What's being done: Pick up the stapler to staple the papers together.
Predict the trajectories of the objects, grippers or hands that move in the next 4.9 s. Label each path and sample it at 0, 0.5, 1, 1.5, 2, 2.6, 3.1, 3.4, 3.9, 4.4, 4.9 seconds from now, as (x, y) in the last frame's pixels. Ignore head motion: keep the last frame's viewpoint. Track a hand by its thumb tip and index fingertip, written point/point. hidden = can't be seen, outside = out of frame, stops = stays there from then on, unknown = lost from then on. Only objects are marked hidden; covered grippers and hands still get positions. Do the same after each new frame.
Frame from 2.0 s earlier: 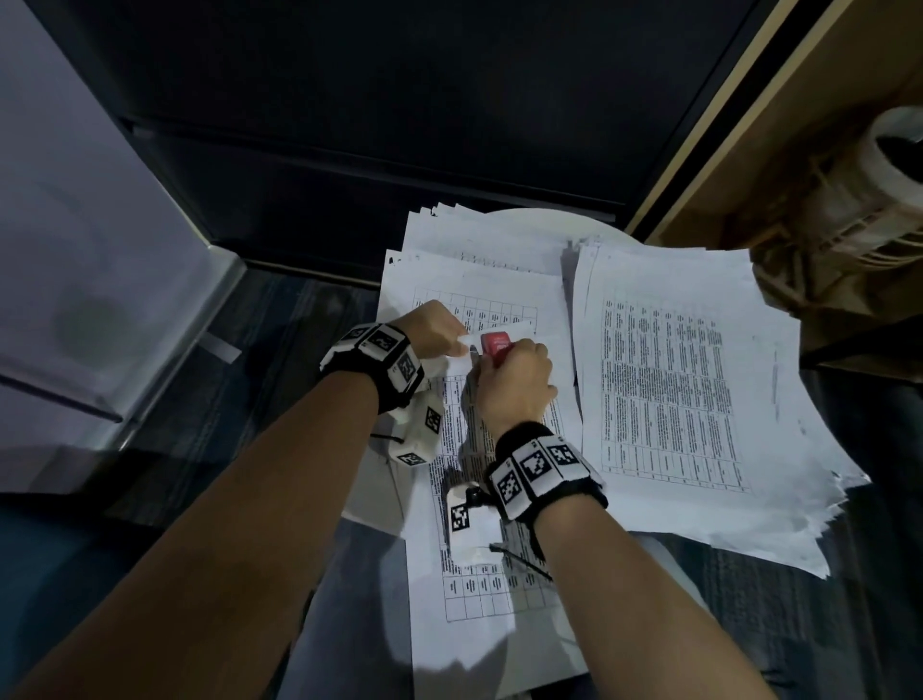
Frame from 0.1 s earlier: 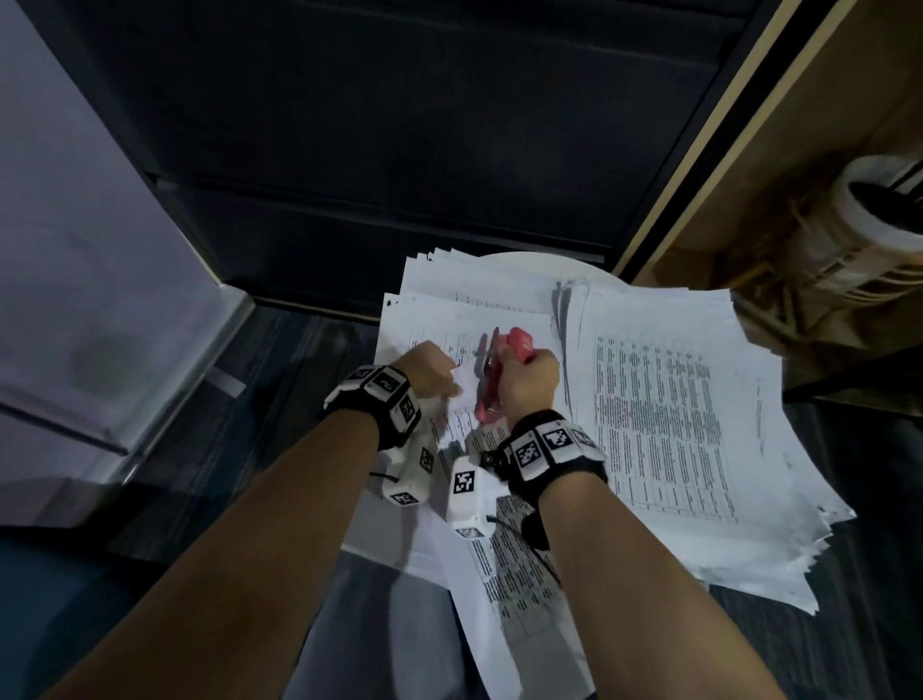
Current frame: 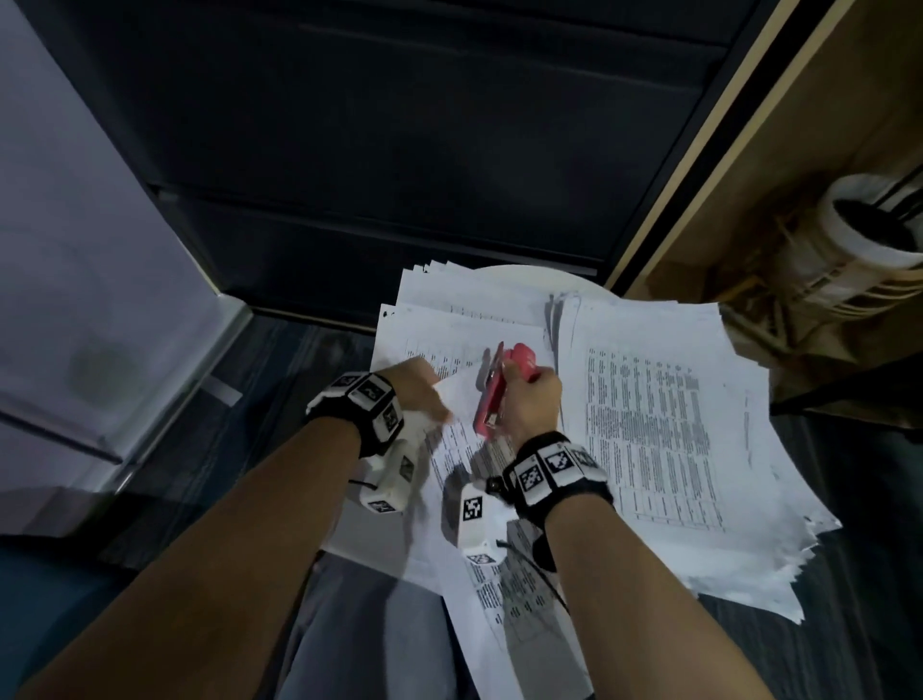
red stapler: (500, 385) (588, 398) (692, 403) (820, 394) (636, 434) (620, 422) (616, 419) (615, 418) (615, 417) (615, 418) (525, 389)
set of printed sheets: (490, 541) (464, 438) (485, 225) (647, 396) (657, 435) stops
set of printed sheets: hidden hidden (480, 457) (480, 457) (480, 457) (480, 457) (493, 435) (496, 455) (509, 510) (494, 504) (483, 520)
left hand: (445, 420)/(435, 408) (411, 410)/(398, 402) (371, 199)/(349, 233) (586, 331)/(593, 327) (478, 360)/(467, 318) (459, 394)/(444, 337) (460, 391)/(447, 313) (451, 335)/(454, 320) (453, 344)/(453, 343) (424, 340)/(407, 334) (427, 384)/(423, 382)
right hand: (509, 358)/(512, 371) (600, 370)/(592, 386) (716, 370)/(718, 383) (848, 366)/(860, 374) (635, 404)/(646, 407) (618, 417)/(636, 413) (614, 417)/(632, 414) (613, 417)/(631, 415) (611, 416)/(631, 414) (615, 418)/(633, 415) (524, 364)/(530, 364)

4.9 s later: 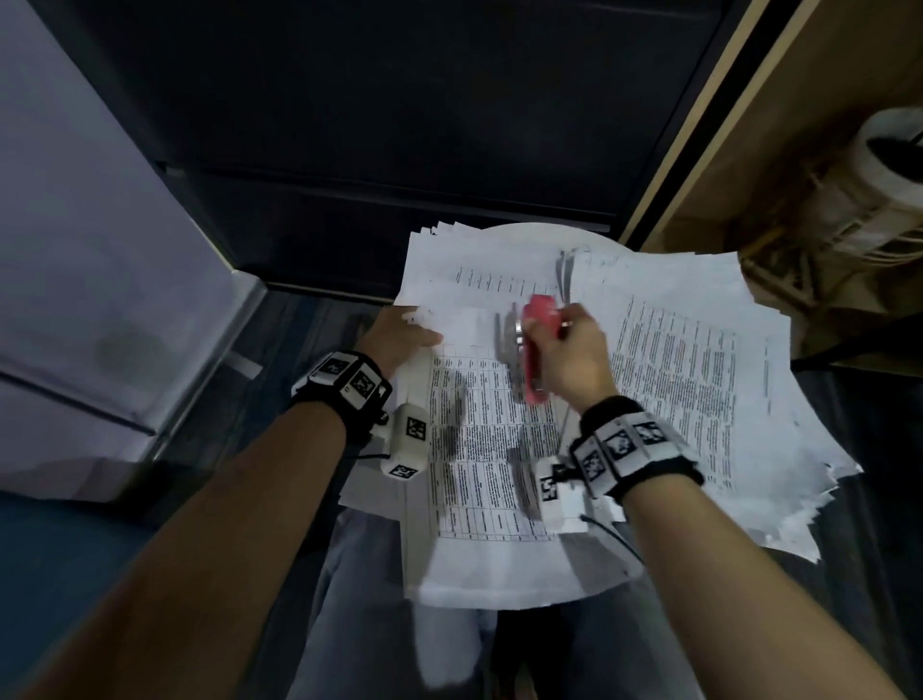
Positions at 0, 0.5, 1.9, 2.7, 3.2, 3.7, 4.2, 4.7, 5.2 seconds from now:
red stapler: (537, 343) (474, 342) (461, 321) (610, 317) (716, 310) (917, 296) (793, 351) (632, 388) (641, 376)
set of printed sheets: (490, 450) (467, 456) (474, 456) (492, 432) (486, 197) (663, 283) (672, 406) (656, 396) (656, 396)
set of printed sheets: hidden hidden hidden hidden (479, 448) (479, 448) (479, 448) (504, 396) (493, 404)
left hand: (438, 342)/(434, 340) (442, 331)/(436, 331) (438, 344)/(431, 342) (431, 337)/(423, 328) (359, 79)/(357, 118) (548, 180)/(550, 171) (568, 315)/(555, 314) (480, 360)/(461, 294) (468, 317)/(473, 284)
right hand: (534, 318)/(541, 319) (463, 338)/(485, 339) (458, 329)/(479, 315) (621, 296)/(627, 303) (739, 277)/(745, 289) outside (800, 320)/(818, 327) (631, 359)/(638, 363) (644, 346)/(644, 359)

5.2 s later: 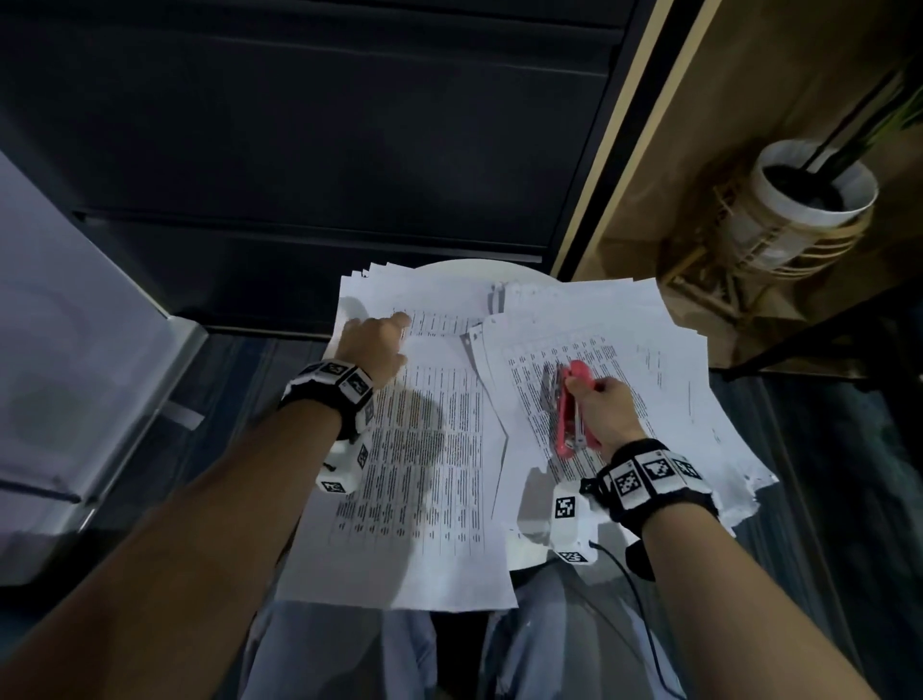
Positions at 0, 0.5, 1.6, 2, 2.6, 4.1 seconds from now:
red stapler: (571, 406) (569, 406) (435, 430) (431, 427) (427, 415) (445, 404)
set of printed sheets: (412, 455) (415, 526) (412, 568) (413, 561) (424, 566) (439, 548)
left hand: (402, 358)/(405, 324) (408, 380)/(399, 385) (402, 417)/(383, 423) (403, 414)/(389, 415) (401, 423)/(395, 419) (402, 430)/(390, 430)
right hand: (571, 377)/(574, 389) (569, 377)/(572, 389) (428, 422)/(447, 419) (422, 421)/(441, 415) (420, 422)/(443, 413) (444, 381)/(455, 379)

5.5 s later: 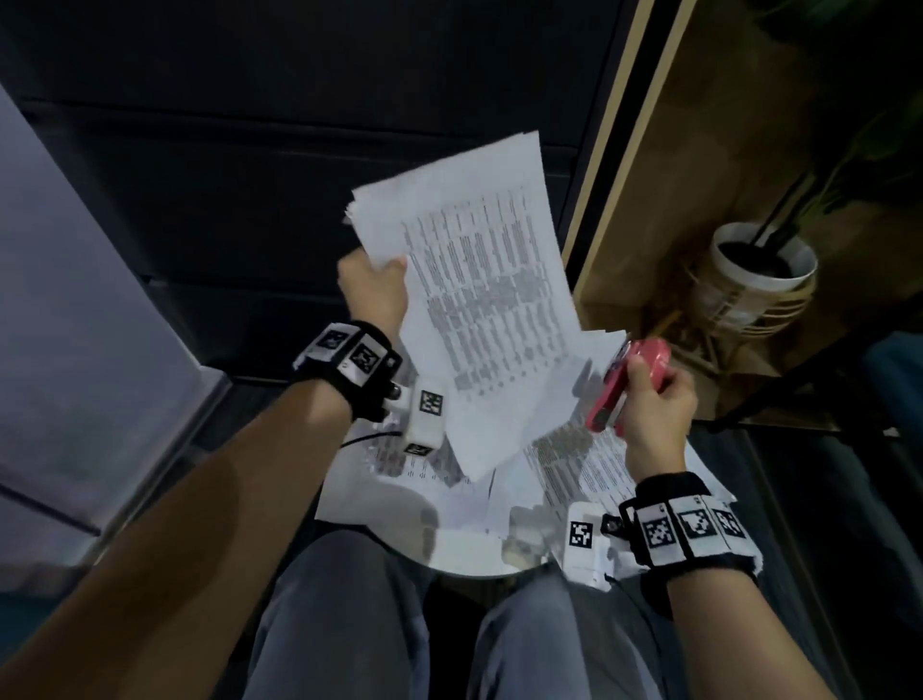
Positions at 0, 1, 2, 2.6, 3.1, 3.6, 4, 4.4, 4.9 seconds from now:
red stapler: (625, 382) (558, 440) (552, 426) (550, 425) (554, 430) (554, 429) (551, 429) (521, 411) (405, 432)
set of printed sheets: (473, 296) (601, 439) stops
set of printed sheets: (404, 469) (440, 418) (442, 427) (396, 310) (430, 484) (433, 483) (429, 492) (423, 503) (403, 515)
left hand: (401, 264)/(403, 251) (436, 411)/(392, 362) (416, 402)/(368, 373) (336, 306)/(342, 304) (366, 461)/(343, 438) (415, 420)/(406, 372) (409, 401)/(398, 399) (389, 413)/(386, 402) (382, 413)/(372, 404)
right hand: (636, 355)/(645, 364) (556, 416)/(571, 420) (547, 425)/(570, 423) (545, 426)/(570, 424) (549, 425)/(569, 426) (547, 427)/(570, 425) (546, 426)/(568, 424) (519, 389)/(526, 393) (396, 425)/(412, 427)

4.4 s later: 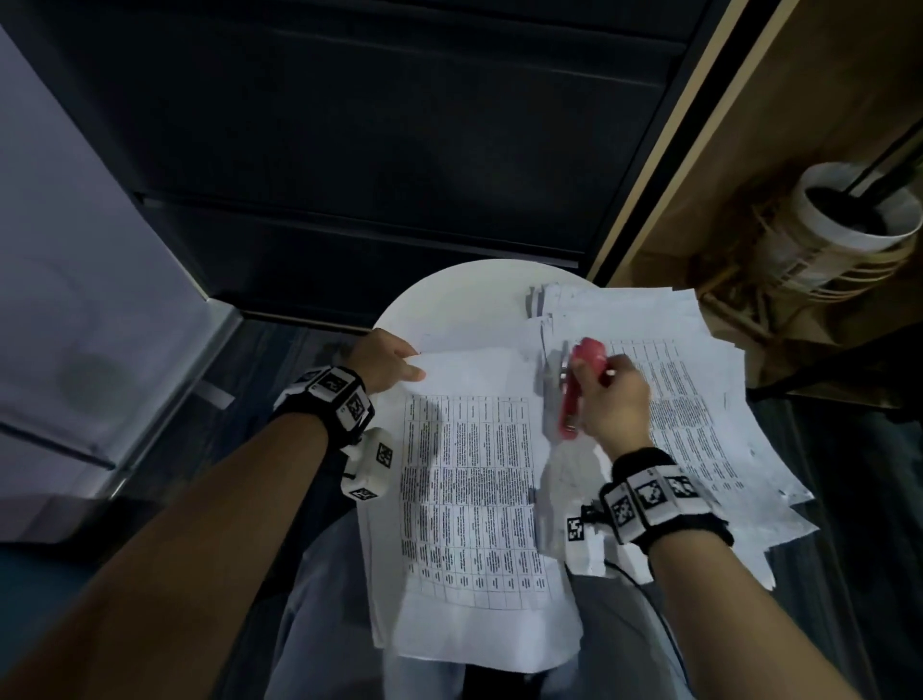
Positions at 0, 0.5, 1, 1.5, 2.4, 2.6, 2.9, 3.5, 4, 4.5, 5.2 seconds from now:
red stapler: (578, 384) (440, 397) (429, 383) (431, 395) (427, 376) (427, 371) (426, 360) (421, 353) (463, 367) (562, 360) (789, 342)
set of printed sheets: (470, 494) (453, 508) (447, 501) (455, 500) (452, 501) (454, 501) (454, 501) (458, 504) (461, 496) (445, 379) (641, 363)
left hand: (422, 374)/(418, 361) (414, 373)/(401, 360) (410, 373)/(403, 377) (401, 378)/(388, 363) (399, 380)/(385, 377) (399, 379)/(385, 375) (397, 382)/(386, 375) (399, 381)/(392, 379) (389, 381)/(385, 373) (384, 315)/(370, 319) (575, 299)/(558, 285)
right hand: (579, 359)/(585, 363) (431, 389)/(448, 392) (416, 378)/(441, 378) (417, 387)/(434, 382) (417, 376)/(441, 368) (416, 374)/(441, 364) (418, 364)/(441, 356) (408, 351)/(436, 351) (467, 343)/(479, 345) (570, 332)/(577, 341) (821, 307)/(828, 314)

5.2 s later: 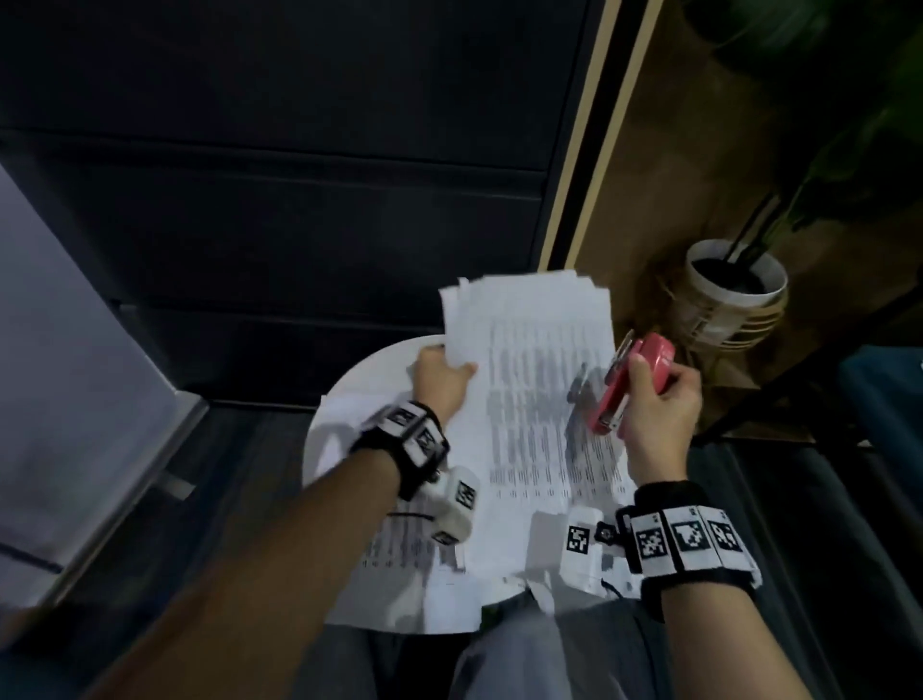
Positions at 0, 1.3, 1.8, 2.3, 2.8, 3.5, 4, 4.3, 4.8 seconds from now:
red stapler: (629, 381) (526, 455) (431, 446) (404, 449) (356, 424) (352, 418) (346, 412) stops
set of printed sheets: (541, 411) (562, 456) stops
set of printed sheets: (397, 534) (387, 506) (371, 510) (366, 510) (373, 516) (388, 517) (381, 509) (386, 511) (388, 512)
left hand: (474, 362)/(464, 352) (339, 425)/(334, 415) (336, 403)/(333, 425) (330, 429)/(323, 423) (330, 428)/(331, 433) (331, 437)/(328, 440) (336, 432)/(330, 434) stops
right hand: (642, 352)/(652, 358) (519, 432)/(534, 432) (429, 430)/(438, 428) (399, 431)/(410, 430) (344, 424)/(367, 418) (345, 430)/(370, 412) (348, 422)/(363, 408) (346, 416)/(364, 407) (354, 412)/(359, 404)

